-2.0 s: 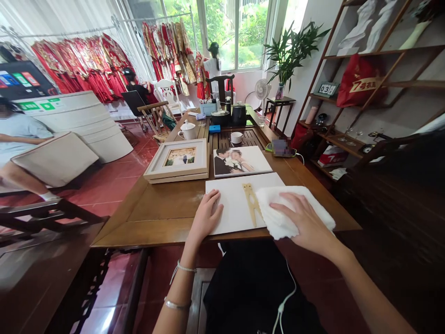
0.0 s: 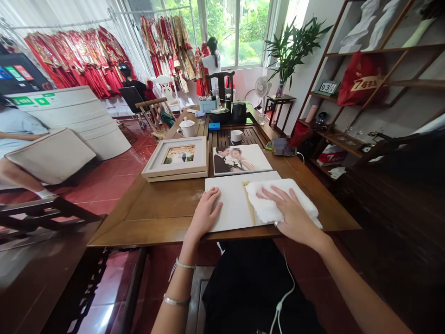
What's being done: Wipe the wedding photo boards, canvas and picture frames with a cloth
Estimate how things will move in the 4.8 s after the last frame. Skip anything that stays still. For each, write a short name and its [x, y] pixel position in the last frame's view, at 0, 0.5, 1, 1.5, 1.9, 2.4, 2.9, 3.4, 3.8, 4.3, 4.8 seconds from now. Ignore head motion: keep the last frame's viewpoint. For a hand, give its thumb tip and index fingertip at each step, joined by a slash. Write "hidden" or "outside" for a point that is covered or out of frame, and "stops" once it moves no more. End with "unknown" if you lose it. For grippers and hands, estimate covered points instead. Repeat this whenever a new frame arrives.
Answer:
white cloth: [282, 201] [274, 196] [257, 182] [267, 219] [252, 186] [250, 204] [248, 191] [244, 195] [257, 218] [233, 185] [263, 227]
right hand: [281, 222]/[257, 195] [273, 213]/[252, 190] [252, 197]/[238, 182] [280, 248]/[243, 225] [250, 201]/[233, 185] [251, 229]/[230, 208] [243, 208]/[230, 190] [241, 216]/[224, 197] [266, 250]/[232, 225] [228, 203]/[214, 188] [279, 259]/[241, 231]

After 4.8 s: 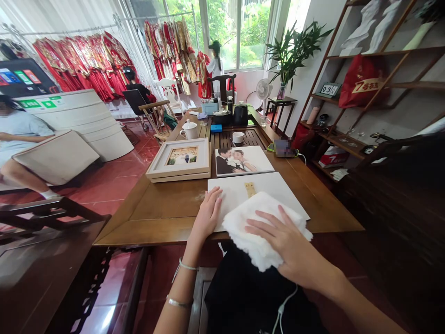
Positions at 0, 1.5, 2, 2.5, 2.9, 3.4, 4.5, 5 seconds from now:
white cloth: [266, 227] [287, 184] [291, 191] [287, 197] [274, 183] [292, 210] [279, 214] [273, 195]
right hand: [281, 259]/[243, 232] [287, 198]/[271, 182] [289, 207]/[273, 189] [290, 216]/[268, 196] [268, 196]/[256, 181] [295, 234]/[268, 209] [289, 243]/[256, 216] [271, 212]/[253, 192]

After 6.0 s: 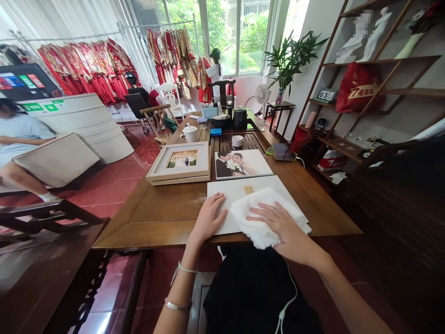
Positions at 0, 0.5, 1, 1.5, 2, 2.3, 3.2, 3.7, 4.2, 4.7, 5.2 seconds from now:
white cloth: [268, 215] [252, 185] [260, 215] [250, 192] [254, 205] [261, 218] [252, 204] [256, 197] [249, 198] [254, 199] [230, 189]
left hand: [226, 210]/[228, 198] [226, 210]/[229, 198] [224, 210]/[229, 198] [226, 210]/[228, 198] [220, 206]/[227, 198] [220, 207]/[227, 198] [220, 207]/[227, 199] [220, 207]/[227, 199] [218, 204]/[221, 192] [216, 204]/[223, 195] [210, 209]/[218, 190]
right hand: [279, 243]/[247, 219] [247, 199]/[236, 184] [263, 243]/[237, 218] [247, 206]/[233, 190] [258, 230]/[235, 208] [275, 245]/[240, 222] [256, 230]/[233, 208] [262, 217]/[242, 197] [250, 222]/[230, 201] [260, 223]/[236, 204] [226, 209]/[212, 194]

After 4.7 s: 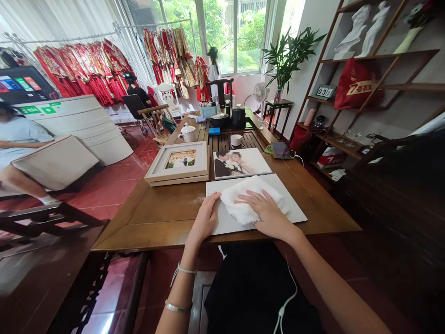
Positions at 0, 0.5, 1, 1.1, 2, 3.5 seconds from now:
white cloth: [253, 199] [229, 189] [240, 224] [247, 229] [280, 194] [360, 199]
dark wedding photo board with white back: [252, 203] [252, 203] [252, 203] [252, 203] hidden [318, 143]
left hand: [216, 204]/[223, 195] [209, 209]/[218, 190] [198, 199]/[204, 198] [204, 199]/[206, 197] unknown
right hand: [260, 222]/[236, 203] [225, 209]/[212, 194] [253, 249]/[225, 238] [264, 255]/[236, 245] [284, 219]/[264, 201] [325, 178]/[353, 168]

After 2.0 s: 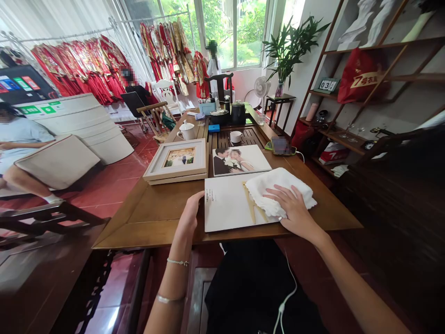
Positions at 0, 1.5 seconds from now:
white cloth: [280, 191] [362, 197]
right hand: [283, 216]/[264, 198] [325, 174]/[355, 164]

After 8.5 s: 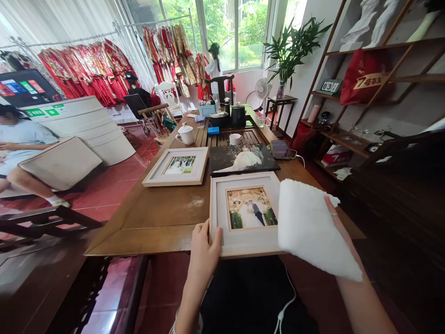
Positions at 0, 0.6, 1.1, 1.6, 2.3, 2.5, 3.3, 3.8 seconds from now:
white cloth: [313, 227] [307, 226] [322, 222] [293, 179] [288, 181] [286, 180] [281, 182] [280, 181]
left hand: [218, 227]/[217, 222] [220, 216]/[211, 202] [220, 211]/[210, 197] [218, 208]/[211, 196] [221, 209]/[213, 195] [220, 208]/[211, 195] [217, 205]/[210, 192] [218, 205]/[210, 192]
right hand: [321, 196]/[299, 205] [313, 197]/[307, 198] [332, 208]/[330, 204] [301, 195]/[294, 179] [292, 197]/[290, 183] [289, 195]/[288, 182] [287, 199]/[284, 182] [287, 198]/[283, 180]

